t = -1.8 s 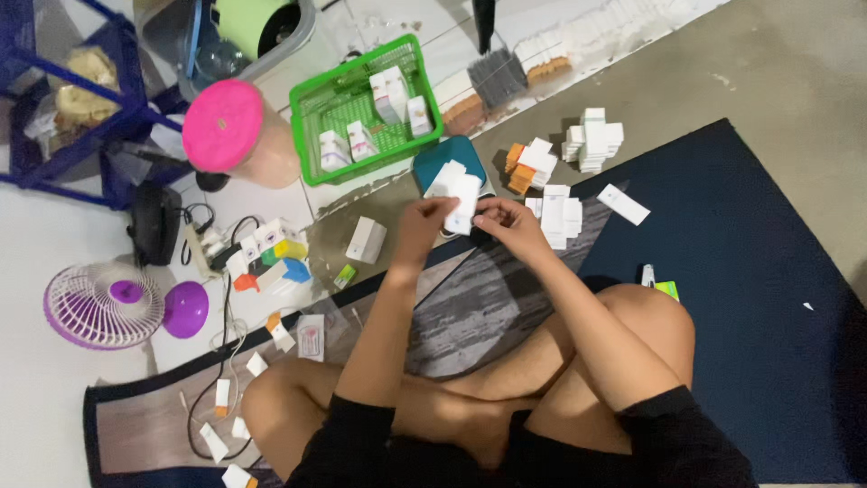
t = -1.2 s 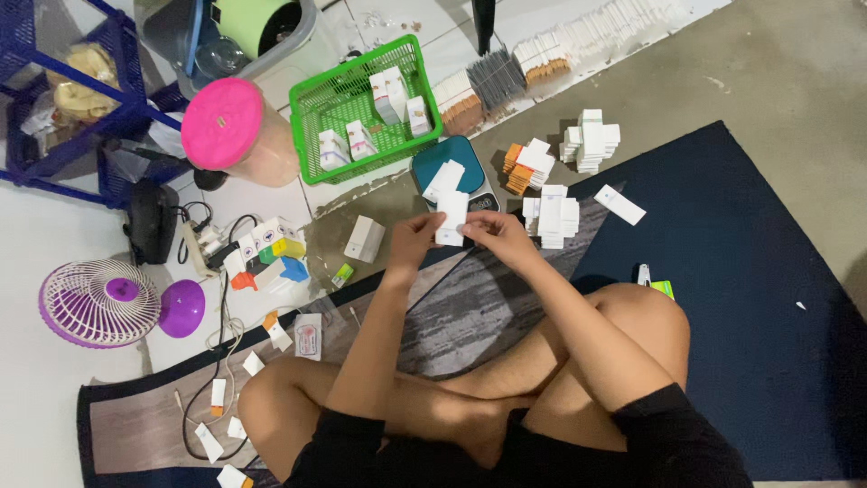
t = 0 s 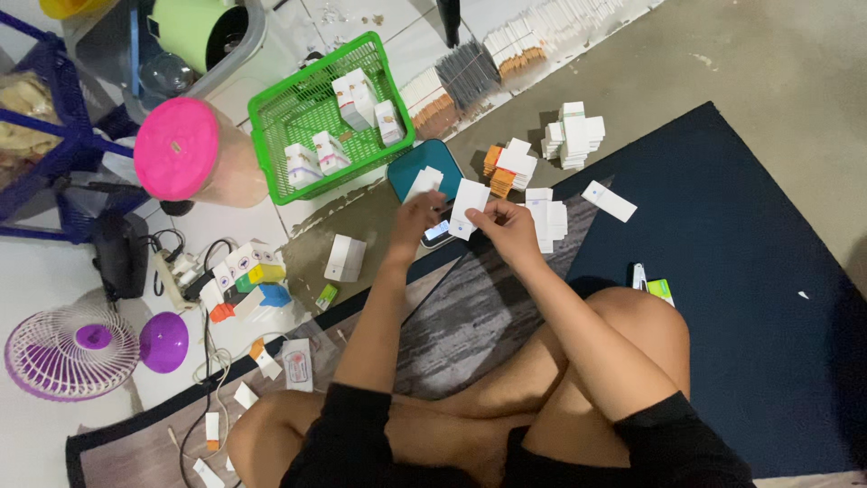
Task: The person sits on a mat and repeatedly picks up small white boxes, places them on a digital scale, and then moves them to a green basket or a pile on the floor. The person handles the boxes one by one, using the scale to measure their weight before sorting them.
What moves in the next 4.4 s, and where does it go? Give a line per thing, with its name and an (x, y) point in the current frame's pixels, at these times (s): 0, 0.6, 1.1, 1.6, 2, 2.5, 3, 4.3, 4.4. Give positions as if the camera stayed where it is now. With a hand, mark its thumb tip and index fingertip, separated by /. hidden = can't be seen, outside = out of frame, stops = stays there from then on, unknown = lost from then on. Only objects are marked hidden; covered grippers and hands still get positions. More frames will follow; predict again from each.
thin bunch of white cards: (469, 209) (489, 207) (483, 210) (450, 250) (435, 271) (339, 260) (337, 249) hidden hidden
left hand: (430, 198)/(441, 197) (405, 199)/(405, 205) (419, 195)/(404, 193) (443, 231)/(443, 230) (437, 283)/(429, 271) (345, 266)/(335, 268) (334, 252)/(325, 262) (353, 241)/(326, 235) (371, 224)/(351, 222)
right hand: (471, 211)/(478, 218) (489, 203)/(501, 221) (474, 204)/(490, 223) (442, 247)/(459, 254) (426, 271)/(444, 275) (429, 283)/(428, 274) (449, 253)/(447, 246) stops

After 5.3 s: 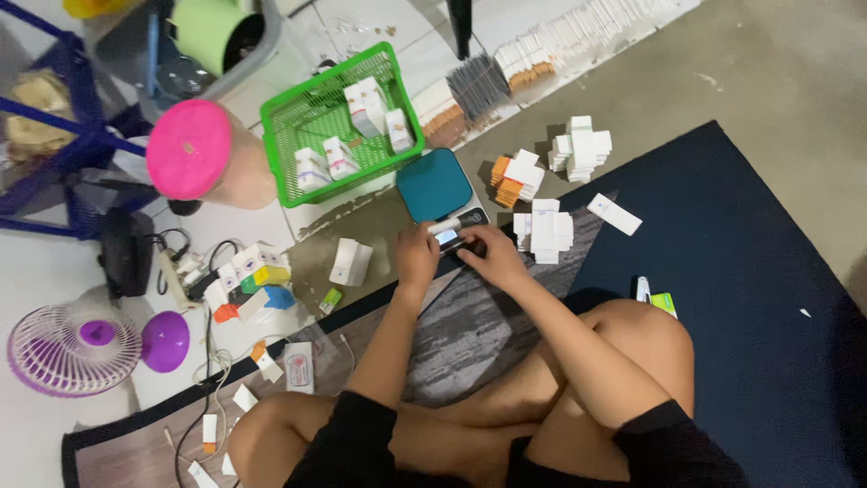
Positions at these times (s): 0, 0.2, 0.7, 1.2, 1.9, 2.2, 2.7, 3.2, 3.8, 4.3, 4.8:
stack of white cards: (444, 228) (445, 270) (440, 302) (441, 306) (440, 306) (438, 304) (425, 307) (435, 308) (433, 308) (427, 301) (462, 292)
left hand: (428, 237)/(431, 229) (432, 280)/(440, 268) (424, 313)/(423, 308) (430, 322)/(430, 312) (427, 314)/(430, 310) (423, 313)/(428, 308) (422, 307)/(421, 305) (426, 315)/(422, 310) (425, 316)/(423, 310) (414, 307)/(412, 305) (437, 301)/(436, 292)
right hand: (458, 248)/(458, 233) (451, 281)/(443, 254) (451, 302)/(449, 294) (452, 307)/(447, 296) (450, 305)/(445, 299) (449, 304)/(447, 300) (435, 309)/(434, 307) (440, 310)/(438, 307) (444, 311)/(442, 305) (437, 303)/(440, 300) (470, 295)/(468, 285)

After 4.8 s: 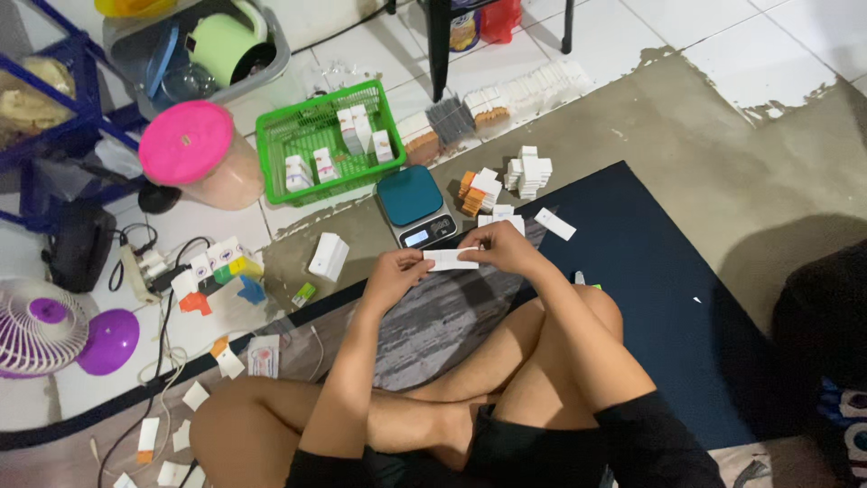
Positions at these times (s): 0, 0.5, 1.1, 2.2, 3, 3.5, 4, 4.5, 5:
stack of white cards: (451, 259) (494, 240) (559, 219) stops
stack of white cards: hidden hidden hidden hidden hidden hidden (322, 248) (399, 200) (406, 205)
left hand: (433, 261)/(429, 259) (476, 250)/(473, 251) (555, 248)/(530, 236) (563, 291)/(554, 270) (518, 309)/(511, 301) (335, 248)/(310, 254) (330, 245)/(312, 252) (412, 203)/(395, 199) (332, 227)/(332, 227)
right hand: (459, 258)/(457, 250) (519, 237)/(518, 230) (577, 207)/(575, 205) (568, 214)/(570, 211) (572, 199)/(568, 192) (459, 270)/(451, 264) (419, 269)/(413, 263) (436, 274)/(431, 270) (435, 277)/(430, 274)

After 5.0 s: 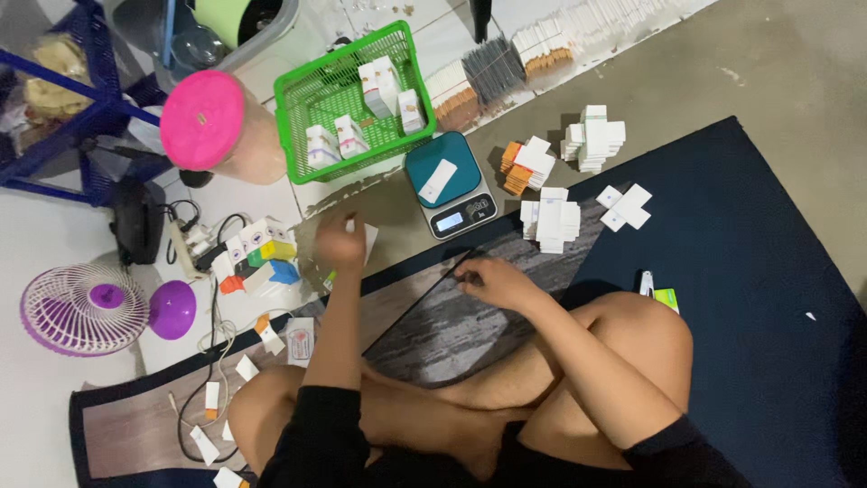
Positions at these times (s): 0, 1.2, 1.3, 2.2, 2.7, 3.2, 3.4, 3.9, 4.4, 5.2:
white card: hidden hidden hidden hidden hidden hidden hidden (355, 241) (443, 175) (443, 174)
left hand: (354, 213)/(354, 212) (351, 243)/(343, 247) (351, 240)/(342, 245) (453, 177)/(437, 175) (404, 197)/(396, 204) (363, 242)/(346, 242) (361, 246)/(344, 243) (362, 239)/(348, 238) (446, 185)/(429, 175) (440, 181)/(432, 184)

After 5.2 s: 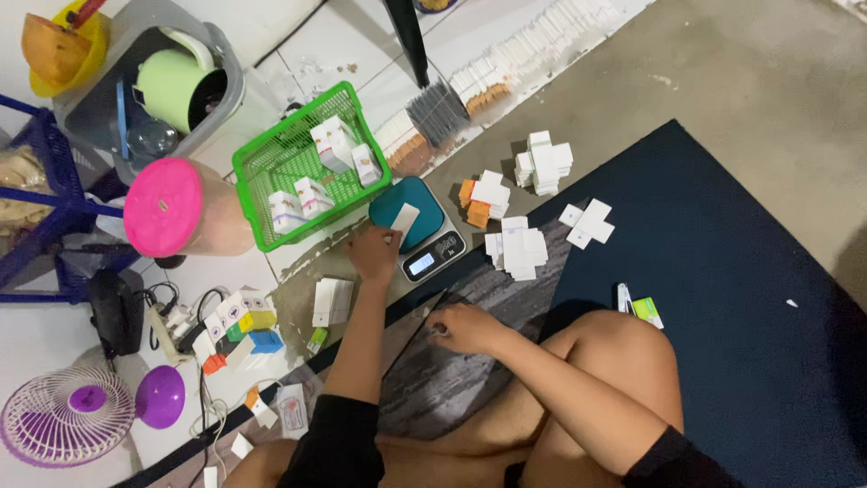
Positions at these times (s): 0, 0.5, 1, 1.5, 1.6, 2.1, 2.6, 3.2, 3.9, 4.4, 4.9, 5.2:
stack of white cards: (402, 224) (402, 224) (402, 224) (402, 224) (402, 224) (402, 224) (402, 224) (402, 224) (410, 229) (435, 296) (442, 324) (441, 323)
white card: (401, 224) (388, 218) (300, 277) (319, 306) (321, 304) hidden hidden hidden hidden hidden hidden hidden
left hand: (398, 231)/(392, 235) (375, 225)/(374, 229) (291, 284)/(287, 287) (327, 318)/(315, 318) (330, 309)/(318, 311) (372, 247)/(369, 249) (329, 299)/(314, 306) (317, 294)/(306, 296) (411, 239)/(394, 221) (424, 303)/(427, 296) (424, 343)/(423, 336) (423, 340)/(422, 335)
right hand: (434, 336)/(426, 324) (435, 338)/(427, 328) (430, 345)/(427, 334) (433, 347)/(430, 336) (432, 344)/(429, 334) (435, 337)/(432, 327) (435, 344)/(430, 331) (434, 341)/(431, 330) (436, 339)/(430, 328) (440, 312)/(434, 278) (454, 326)/(450, 320) (450, 326)/(445, 319)

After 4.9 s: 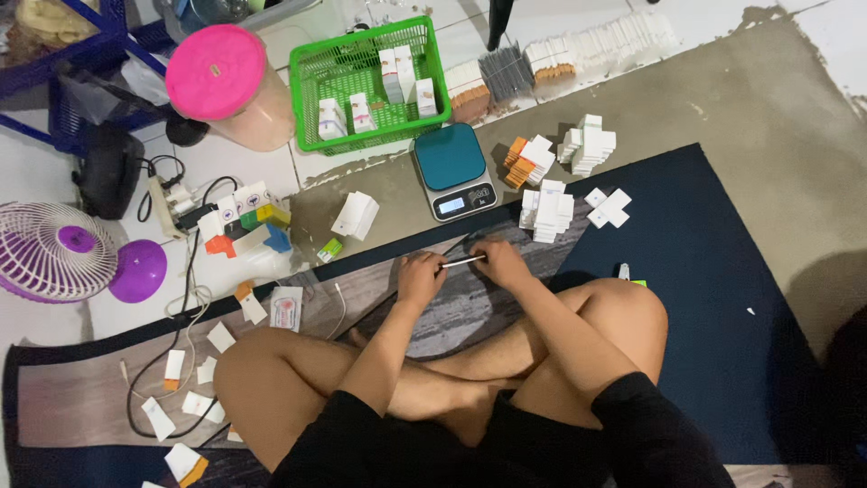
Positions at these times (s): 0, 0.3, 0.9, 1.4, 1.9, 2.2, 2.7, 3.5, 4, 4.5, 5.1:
stack of white cards: (462, 260) (462, 258) (450, 248) (531, 244) (616, 211) (610, 208) stops
stack of white cards: hidden hidden hidden hidden hidden hidden hidden hidden (356, 212) (350, 206) (430, 182)
left hand: (445, 269)/(446, 264) (445, 266)/(445, 262) (445, 239)/(453, 258) (527, 233)/(531, 229) (582, 315)/(568, 285) (580, 313)/(568, 284) (580, 311)/(567, 283) (364, 219)/(343, 216) (366, 217)/(351, 213) (356, 210)/(343, 205) (443, 172)/(430, 173)
right hand: (476, 262)/(473, 256) (472, 261)/(469, 254) (474, 245)/(468, 244) (553, 249)/(553, 243) (637, 224)/(639, 221) (630, 214)/(631, 210) (631, 209)/(632, 209) (521, 272)/(515, 259) (417, 311)/(407, 302) (439, 295)/(433, 291) (442, 292)/(448, 291)

